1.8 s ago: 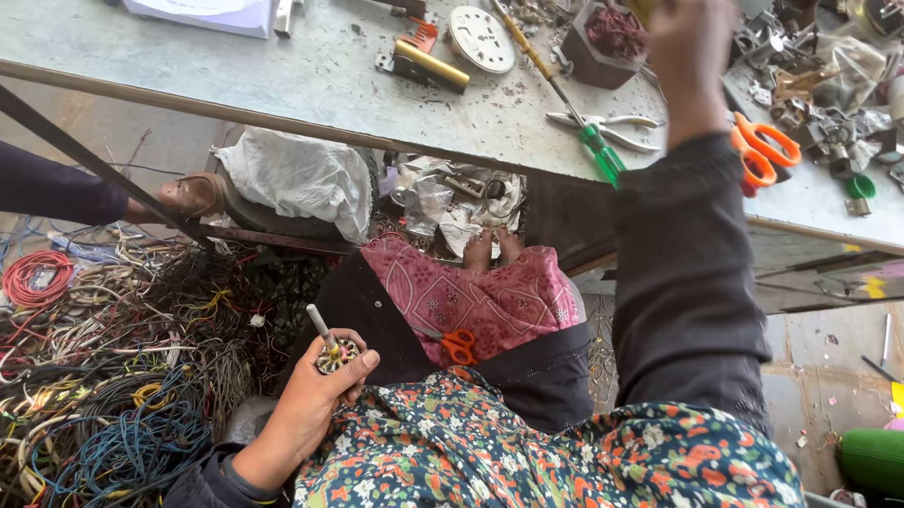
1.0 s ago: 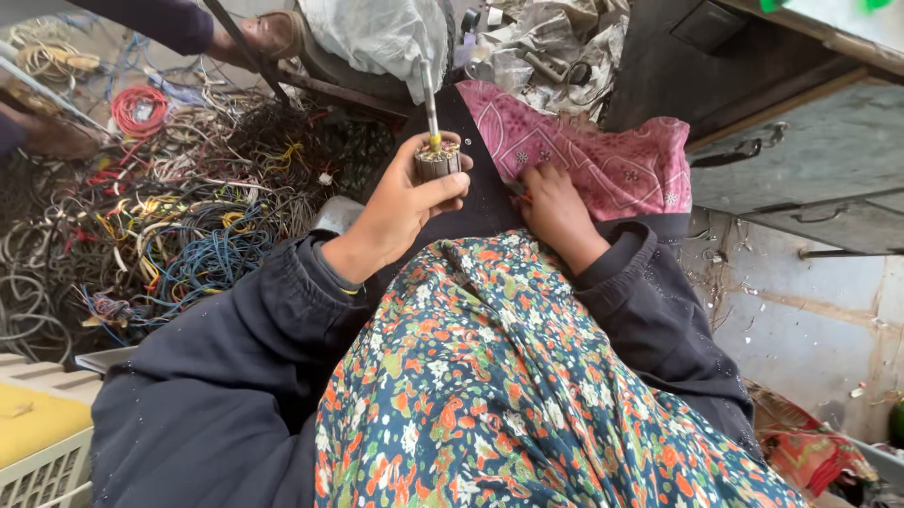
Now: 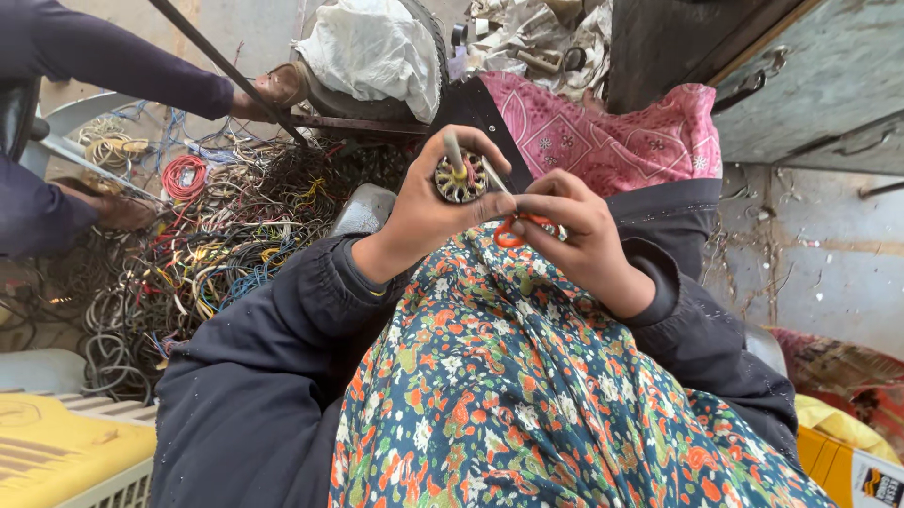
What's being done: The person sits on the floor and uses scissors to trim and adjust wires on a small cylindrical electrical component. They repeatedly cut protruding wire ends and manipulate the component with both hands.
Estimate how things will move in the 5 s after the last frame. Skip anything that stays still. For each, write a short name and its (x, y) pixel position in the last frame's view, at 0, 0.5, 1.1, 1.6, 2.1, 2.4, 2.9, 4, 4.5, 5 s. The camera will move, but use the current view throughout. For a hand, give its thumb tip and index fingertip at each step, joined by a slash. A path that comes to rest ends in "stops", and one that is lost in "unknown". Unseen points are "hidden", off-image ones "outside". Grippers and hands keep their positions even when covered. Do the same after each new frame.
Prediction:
small motor armature with metal shaft: (460, 178) (449, 192) (460, 169) (448, 145) (451, 188) (448, 189) (445, 180) (450, 160) (453, 169) (455, 177)
orange-handled scissors: (511, 209) (487, 252) (524, 252) (531, 248) (532, 273) (532, 276) (527, 260) (510, 224) (532, 229) (531, 221)
left hand: (506, 205)/(486, 167) (492, 226)/(482, 191) (477, 200)/(474, 144) (468, 173)/(481, 96) (482, 228)/(495, 137) (475, 224)/(491, 142) (471, 207)/(478, 126) (483, 189)/(493, 121) (482, 185)/(492, 123) (486, 193)/(495, 135)
right hand: (515, 227)/(511, 202) (518, 274)/(488, 242) (522, 287)/(498, 258) (537, 294)/(503, 254) (560, 317)/(516, 293) (553, 317)/(519, 295) (559, 291)/(514, 288) (521, 258)/(523, 218) (543, 264)/(541, 220) (541, 252)/(536, 195)

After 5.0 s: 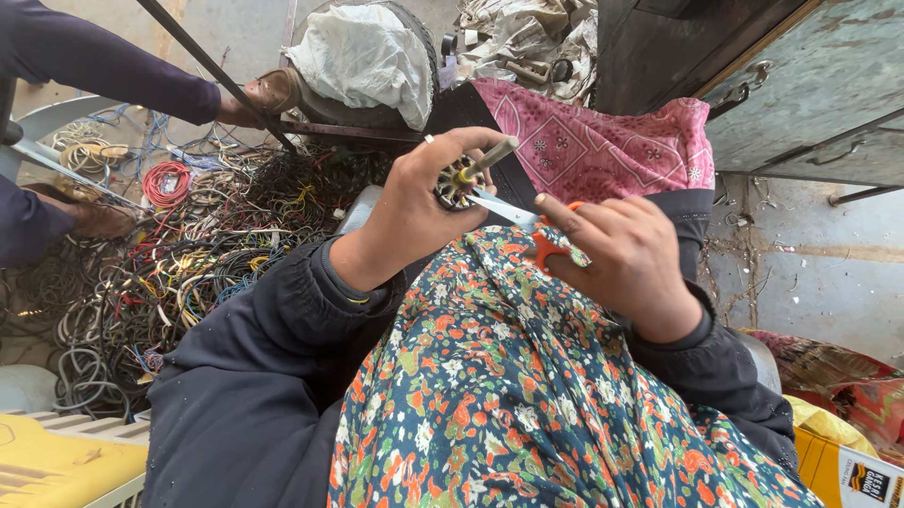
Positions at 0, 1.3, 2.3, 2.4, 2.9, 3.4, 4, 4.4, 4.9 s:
small motor armature with metal shaft: (459, 182) (459, 178) (473, 188) (471, 188) (475, 186) (474, 197) (463, 197) stops
orange-handled scissors: (534, 226) (541, 218) (507, 235) (512, 226) (525, 237) (558, 277) (543, 258) (548, 240) (545, 243)
left hand: (489, 197)/(499, 141) (501, 203)/(499, 139) (508, 210)/(500, 184) (506, 208)/(499, 184) (505, 214)/(507, 170) (505, 235)/(513, 154) (505, 230)/(508, 163) (500, 221)/(501, 165) (507, 224)/(500, 167)
right hand: (544, 256)/(539, 199) (553, 246)/(537, 199) (519, 251)/(519, 206) (521, 243)/(520, 195) (521, 268)/(516, 210) (566, 326)/(540, 255) (564, 290)/(541, 234) (561, 277)/(542, 218) (553, 281)/(537, 221)

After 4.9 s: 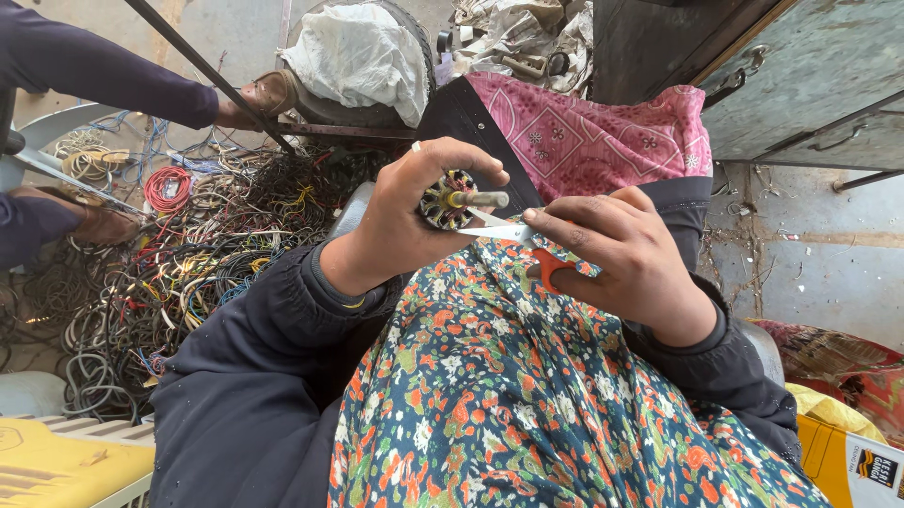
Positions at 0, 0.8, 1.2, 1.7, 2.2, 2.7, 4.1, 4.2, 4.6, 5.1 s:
small motor armature with metal shaft: (448, 199) (454, 194) (461, 209) (453, 209) (458, 176) (425, 182) (454, 226) (454, 216) (448, 190) (449, 204)
orange-handled scissors: (537, 241) (528, 236) (541, 227) (536, 225) (560, 220) (541, 239) (521, 265) (520, 263) (521, 255) (518, 254)
left hand: (498, 223)/(488, 166) (497, 211)/(495, 160) (493, 243)/(520, 179) (477, 251)/(519, 173) (485, 216)/(481, 160) (460, 236)/(476, 166) (475, 266)/(485, 238) (474, 252)/(479, 222) (458, 200)/(456, 172) (469, 239)/(469, 203)
right hand: (546, 280)/(528, 219) (531, 275)/(524, 213) (543, 253)/(534, 214) (548, 250)/(526, 214) (579, 256)/(550, 194) (565, 275)/(536, 220) (546, 295)/(511, 246) (541, 295)/(510, 245) (529, 290)/(505, 237) (543, 290)/(509, 238)

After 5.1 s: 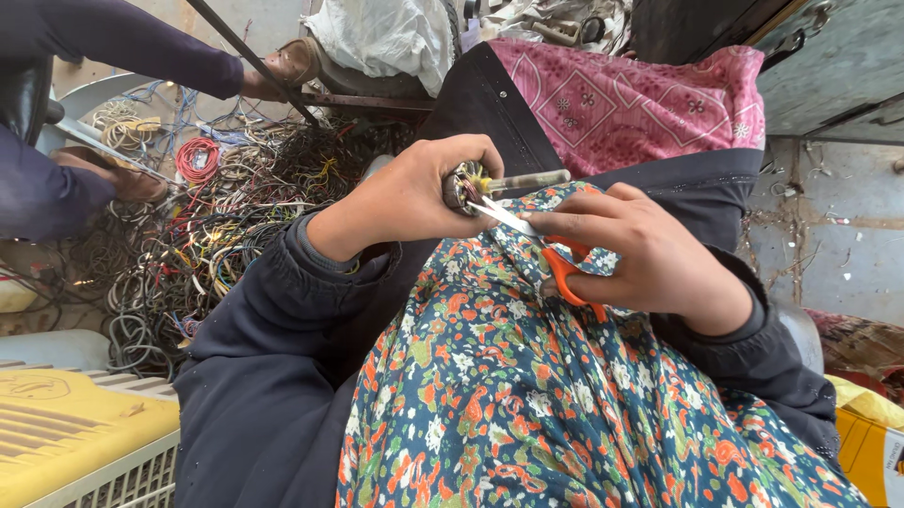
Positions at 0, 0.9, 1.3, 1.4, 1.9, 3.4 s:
small motor armature with metal shaft: (469, 188) (468, 192) (455, 225) (455, 226) (465, 239) (468, 185)
orange-handled scissors: (542, 241) (564, 268) (550, 290) (549, 289) (548, 290) (533, 241)
left hand: (490, 226)/(490, 186) (489, 249)/(500, 212) (463, 291)/(482, 254) (461, 291)/(487, 254) (464, 303)/(496, 267) (478, 213)/(477, 181)
right hand: (568, 280)/(533, 224) (590, 308)/(554, 247) (584, 330)/(537, 266) (581, 328)/(537, 267) (578, 326)/(534, 264) (553, 277)/(525, 226)

